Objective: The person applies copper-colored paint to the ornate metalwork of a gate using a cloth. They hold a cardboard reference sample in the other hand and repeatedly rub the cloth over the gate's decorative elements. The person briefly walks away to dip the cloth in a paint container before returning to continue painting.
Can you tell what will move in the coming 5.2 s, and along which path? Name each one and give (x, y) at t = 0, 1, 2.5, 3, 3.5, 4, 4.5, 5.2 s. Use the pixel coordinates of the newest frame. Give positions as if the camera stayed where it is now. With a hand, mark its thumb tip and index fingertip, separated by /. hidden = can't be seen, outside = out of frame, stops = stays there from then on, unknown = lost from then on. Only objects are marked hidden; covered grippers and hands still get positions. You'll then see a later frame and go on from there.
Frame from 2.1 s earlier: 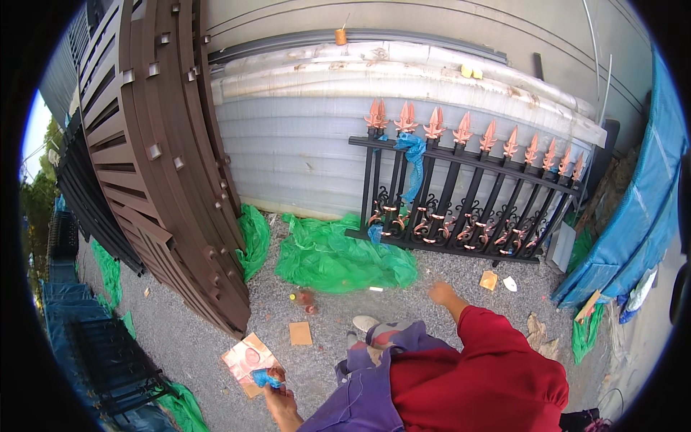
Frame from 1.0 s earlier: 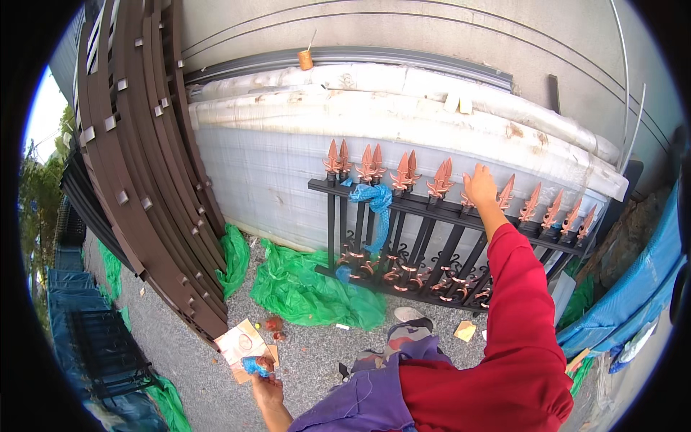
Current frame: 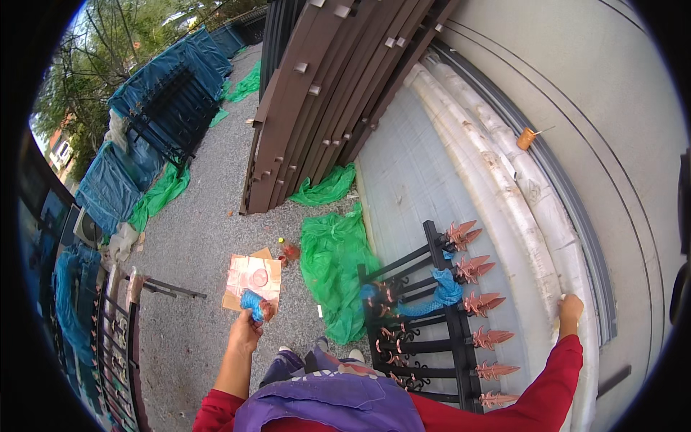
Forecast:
copper-painted cardboard piece: (252, 283) (246, 280) (129, 335) (116, 328) (110, 337) (103, 351) (103, 362) (104, 365)
blue paint-stained cloth wad: (256, 306) (254, 300) (139, 344) (119, 330) (115, 340) (108, 352) (101, 357) (85, 330)
left hand: (251, 308)/(254, 311) (248, 306)/(256, 307) (138, 350)/(144, 349) (125, 336)/(131, 336) (118, 344)/(122, 343) (110, 358)/(113, 355) (108, 366)/(111, 361) (107, 367)/(109, 363)
right hand: (561, 303)/(566, 303) (573, 290)/(578, 295) (142, 314)/(143, 312) (112, 320)/(112, 316) (113, 339)/(110, 334) (106, 350)/(102, 346) (100, 353)/(97, 352) (84, 326)/(86, 332)

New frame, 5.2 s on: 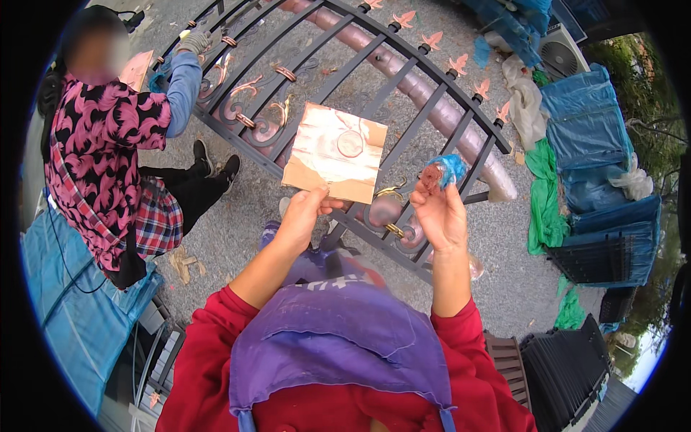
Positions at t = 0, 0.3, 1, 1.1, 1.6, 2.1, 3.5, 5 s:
copper-painted cardboard piece: (336, 152) (321, 142) (290, 134) (288, 134) (305, 123) (312, 124) (285, 119) (278, 188)
blue paint-stained cloth wad: (443, 173) (414, 155) (380, 147) (378, 136) (387, 111) (385, 128) (337, 113) (300, 84)
left hand: (324, 187)/(336, 193) (308, 175)/(321, 186) (277, 165)/(291, 174) (277, 165)/(291, 174) (293, 158)/(307, 166) (300, 157)/(312, 164) (274, 152)/(284, 174) (265, 217)/(271, 230)
right hand: (455, 183)/(438, 171) (414, 162)/(413, 150) (372, 153)/(392, 137) (370, 142)/(387, 126) (382, 113)/(387, 106) (392, 139)/(394, 114) (334, 124)/(335, 108) (302, 92)/(298, 80)

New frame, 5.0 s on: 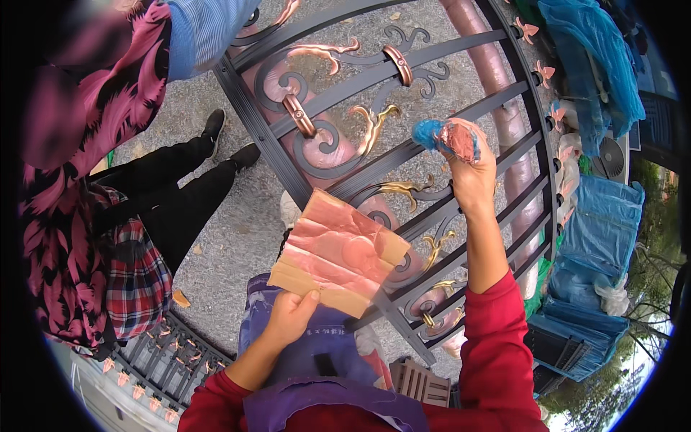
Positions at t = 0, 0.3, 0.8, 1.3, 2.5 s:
blue paint-stained cloth wad: (447, 137) (408, 134) (430, 134) (411, 143) (397, 144)
right hand: (442, 149)/(447, 129) (415, 141)/(411, 121) (427, 143)/(425, 124) (413, 153)/(406, 134) (407, 145)/(395, 128)

